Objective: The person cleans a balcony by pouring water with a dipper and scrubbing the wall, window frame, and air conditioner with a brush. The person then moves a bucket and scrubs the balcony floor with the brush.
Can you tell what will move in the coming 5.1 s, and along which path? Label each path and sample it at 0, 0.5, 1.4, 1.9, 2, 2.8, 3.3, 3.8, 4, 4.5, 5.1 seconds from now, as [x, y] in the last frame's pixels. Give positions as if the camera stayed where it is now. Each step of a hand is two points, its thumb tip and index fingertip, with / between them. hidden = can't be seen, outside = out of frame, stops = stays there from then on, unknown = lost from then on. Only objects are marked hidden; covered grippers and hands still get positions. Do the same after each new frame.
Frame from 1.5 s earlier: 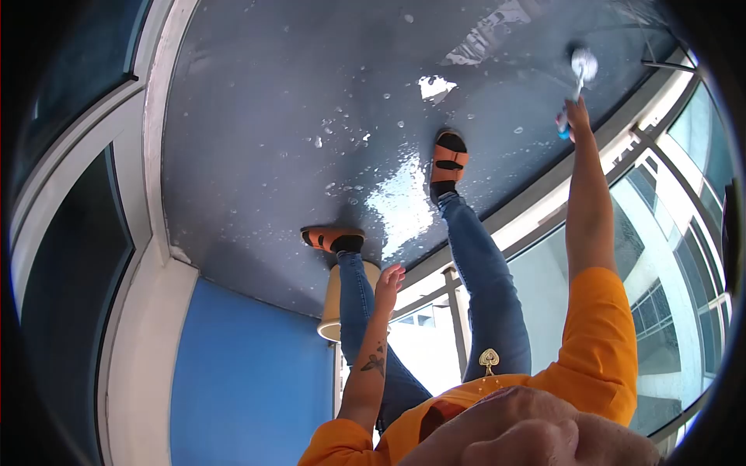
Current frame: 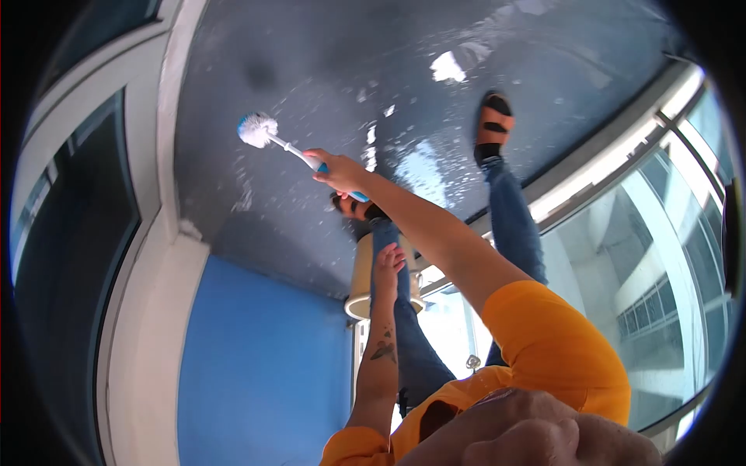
white and blue toilet brush: [289, 148] [631, 87] [630, 56] [626, 11] outside hidden hidden outside hidden hidden hidden
left hand: [392, 247]/[397, 242] [471, 199]/[473, 197] [560, 140]/[555, 138] [520, 105]/[509, 111] [539, 98]/[529, 103] [578, 77]/[569, 81] [567, 72]/[559, 76] [616, 84]/[604, 83] [638, 60]/[626, 59] [638, 60]/[631, 63] [648, 43]/[644, 46]
right hand: [319, 176]/[310, 152] [623, 87]/[628, 84] [633, 102]/[642, 86] [613, 28]/[623, 30] [561, 26]/[565, 13] outside unknown

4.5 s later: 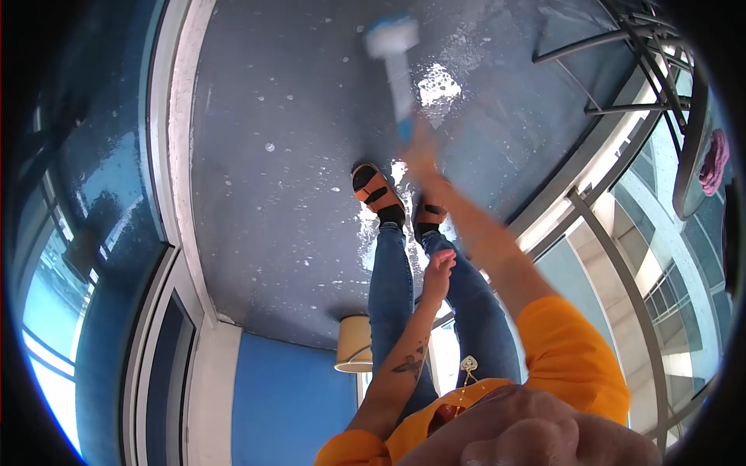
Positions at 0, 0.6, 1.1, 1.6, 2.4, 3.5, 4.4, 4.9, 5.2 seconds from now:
white and blue toilet brush: [399, 77] [542, 19] [242, 206] outside [205, 235] [210, 306] [212, 321] [195, 297] [195, 297]
left hand: [450, 254]/[451, 248] [455, 242]/[459, 238] [457, 249]/[458, 244] [458, 236]/[462, 232] [413, 236]/[415, 221] [319, 326]/[326, 320] [291, 309]/[296, 301] [258, 323]/[258, 315] [266, 317]/[269, 309]
right hand: [398, 139]/[417, 106] [539, 45]/[554, 33] [277, 215]/[259, 197] [505, 4]/outside [253, 234]/[231, 215] [241, 304]/[228, 285] [230, 314]/[214, 303] [222, 199]/[214, 192] [222, 187]/[214, 184]

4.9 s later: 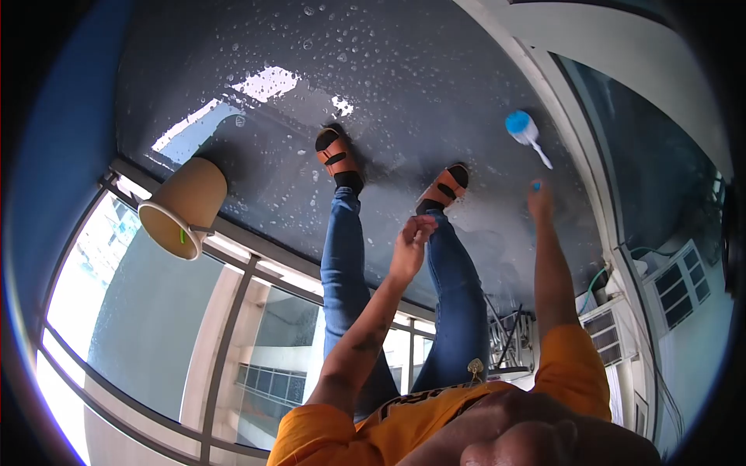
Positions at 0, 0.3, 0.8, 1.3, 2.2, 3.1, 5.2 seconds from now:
white and blue toilet brush: [532, 140] [532, 140] [521, 155] [397, 94] [324, 81] [443, 125] [473, 80]
left hand: [425, 222]/[432, 217] [411, 213]/[417, 212] [408, 209]/[416, 207] [407, 152]/[405, 150] [333, 73]/[341, 82] [402, 128]/[397, 123] [374, 161]/[385, 163]
right hand: [531, 184]/[537, 175] [519, 140]/[523, 124] [518, 157]/[538, 153] [418, 105]/[432, 103] [371, 153]/[371, 135] [460, 190]/[459, 183] [466, 107]/[485, 101]

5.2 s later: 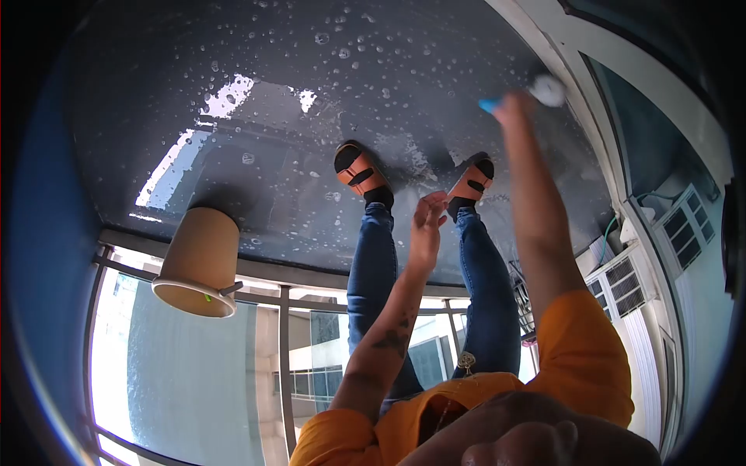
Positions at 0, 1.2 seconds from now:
white and blue toilet brush: [527, 96] [413, 75]
right hand: [488, 101]/[505, 91] [381, 83]/[388, 75]

